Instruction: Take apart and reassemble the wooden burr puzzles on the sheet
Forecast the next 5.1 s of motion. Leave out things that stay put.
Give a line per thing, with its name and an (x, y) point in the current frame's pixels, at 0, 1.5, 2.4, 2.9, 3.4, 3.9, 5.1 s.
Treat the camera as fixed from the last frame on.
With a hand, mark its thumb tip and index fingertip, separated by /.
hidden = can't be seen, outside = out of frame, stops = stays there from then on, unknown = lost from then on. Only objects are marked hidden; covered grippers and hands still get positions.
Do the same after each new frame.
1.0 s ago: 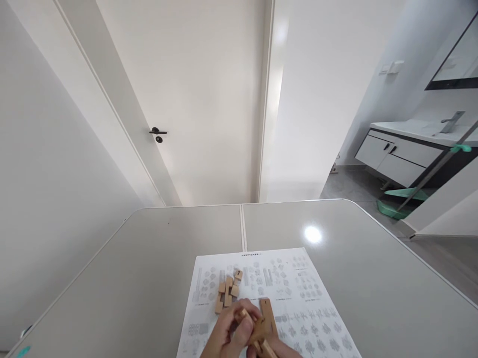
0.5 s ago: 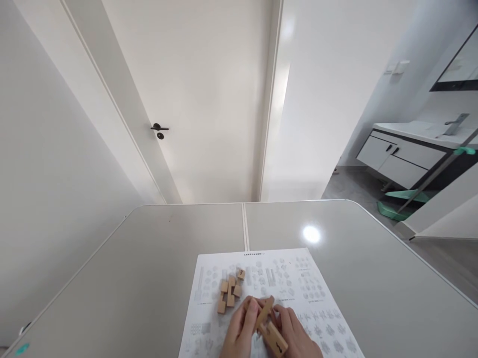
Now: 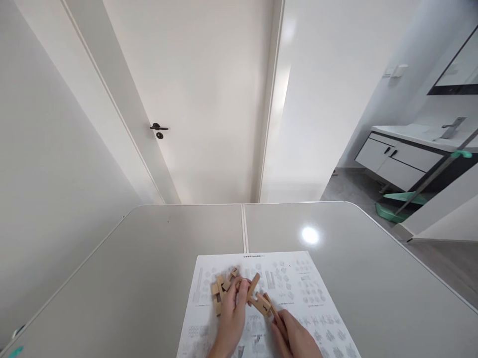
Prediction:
dark wooden cross burr puzzle: (261, 301) (253, 304) (249, 311) (301, 264) (310, 262) stops
light wooden block burr puzzle: (220, 291) (220, 291) (220, 291) (220, 291) (210, 288) (212, 300) (247, 333)
left hand: (246, 280)/(252, 287) (247, 283)/(252, 290) (248, 281)/(254, 295) (236, 283)/(245, 280) (220, 297)/(206, 271) (214, 327)/(212, 280) (236, 352)/(248, 295)

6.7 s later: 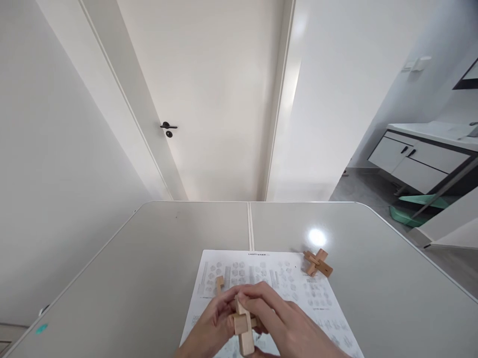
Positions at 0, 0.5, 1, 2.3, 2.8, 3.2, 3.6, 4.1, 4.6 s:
light wooden block burr puzzle: (243, 324) (216, 324) (178, 319) (243, 307) (248, 315) (248, 319) (261, 303) (327, 289) (330, 287)
light wooden notched block: (220, 284) (220, 284) (216, 290) (244, 296) hidden hidden hidden hidden hidden
right hand: (255, 338)/(233, 307) (234, 338)/(212, 312) (220, 301)/(222, 291) (258, 304)/(255, 304) (259, 322)/(255, 303) (260, 313)/(256, 322) (272, 302)/(271, 312) (329, 292)/(335, 298) (286, 309)/(287, 314)

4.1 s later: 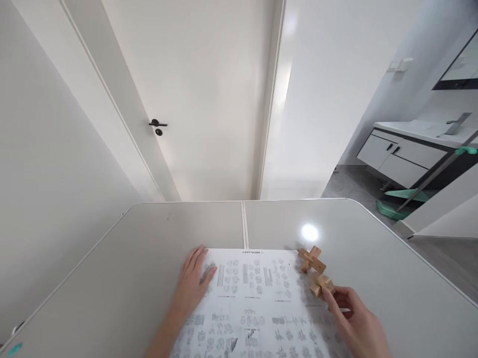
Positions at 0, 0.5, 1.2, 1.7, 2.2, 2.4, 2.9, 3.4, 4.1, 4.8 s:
dark wooden cross burr puzzle: (311, 260) (311, 260) (311, 260) (311, 260) (311, 260) (311, 260) (316, 256) (279, 253) (256, 279) (251, 279)
left hand: (211, 267)/(210, 251) (209, 265)/(204, 249) (205, 264)/(202, 251) (201, 265)/(202, 252) (202, 266)/(203, 254) (203, 265)/(204, 256) (204, 267)/(207, 262) (211, 270)/(215, 265) (269, 322)/(256, 258) (258, 304)/(255, 263)
right hand: (324, 290)/(329, 295) (282, 310)/(283, 314) (261, 279)/(262, 290) (260, 278)/(262, 288) (278, 265)/(281, 252) (284, 261)/(297, 244) (291, 258)/(306, 245) (283, 264)/(277, 270) (265, 287)/(267, 303) (264, 279)/(260, 283)

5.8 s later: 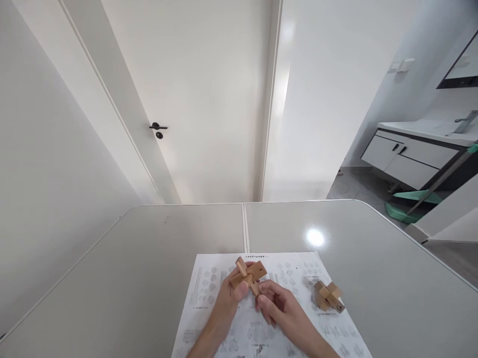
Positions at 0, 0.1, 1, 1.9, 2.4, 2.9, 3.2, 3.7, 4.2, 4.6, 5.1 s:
dark wooden cross burr puzzle: (249, 275) (250, 277) (253, 277) (265, 261) (260, 271) (255, 293) (262, 283) (266, 271) (249, 295) (237, 288) (231, 271)
dark wooden notched slat: hidden hidden (257, 270) (223, 258) (215, 261) (213, 266) stops
dark wooden slotted slat: hidden hidden hidden (265, 261) (258, 271) (253, 295) (239, 284) (234, 279) (236, 294) (227, 290) (221, 273)
left hand: (246, 283)/(257, 266) (250, 287)/(258, 268) (254, 292)/(256, 267) (223, 257)/(225, 260) (214, 257)/(213, 256) (264, 332)/(259, 273) (245, 306)/(244, 263) (243, 301)/(237, 262) (247, 317)/(249, 266) (243, 306)/(244, 272) (229, 286)/(232, 261)
right hand: (259, 296)/(256, 302) (261, 297)/(259, 305) (268, 288)/(271, 303) (279, 271)/(287, 291) (274, 280)/(282, 298) (270, 293)/(275, 308) (279, 282)/(287, 299) (272, 278)/(284, 296) (261, 299)/(255, 300) (261, 303)/(249, 297) (262, 300)/(255, 302)

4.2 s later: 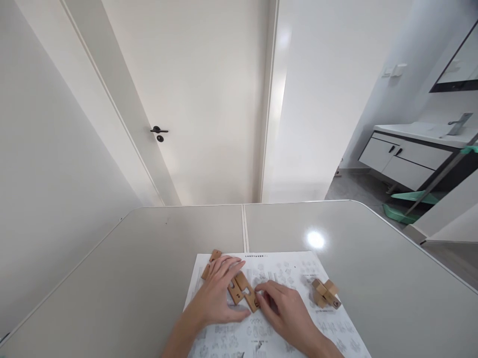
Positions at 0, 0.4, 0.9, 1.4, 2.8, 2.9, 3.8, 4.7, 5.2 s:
dark wooden cross burr puzzle: (248, 292) (236, 286) (230, 270) hidden (223, 268) stops
light wooden block burr puzzle: (326, 293) (326, 293) (326, 293) (326, 293) (255, 285) (258, 286) (257, 282) (261, 293) (261, 296)
dark wooden slotted slat: (235, 291) (227, 288) (220, 272) (222, 273) (214, 266) stops
left hand: (246, 315)/(248, 265) (242, 304)/(244, 270) (229, 284)/(232, 260) (226, 273)/(233, 270) (260, 301)/(256, 265) (261, 306)/(259, 267) (263, 299)/(259, 267) (266, 313)/(264, 270) (266, 317)/(267, 272)
right hand: (260, 296)/(254, 297) (259, 300)/(248, 295) (260, 297)/(253, 300) (262, 297)/(254, 300) (262, 292)/(258, 293) (262, 296)/(262, 303) (266, 294)/(262, 291) (271, 298)/(266, 303) (268, 305)/(267, 315)

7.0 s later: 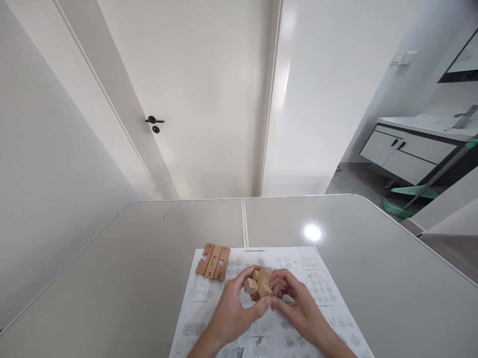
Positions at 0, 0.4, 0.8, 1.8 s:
left hand: (266, 299)/(262, 269) (272, 307)/(270, 272) (265, 285)/(270, 267) (267, 300)/(268, 267)
right hand: (265, 295)/(269, 287) (264, 299)/(265, 276) (267, 305)/(257, 274) (274, 286)/(267, 280)

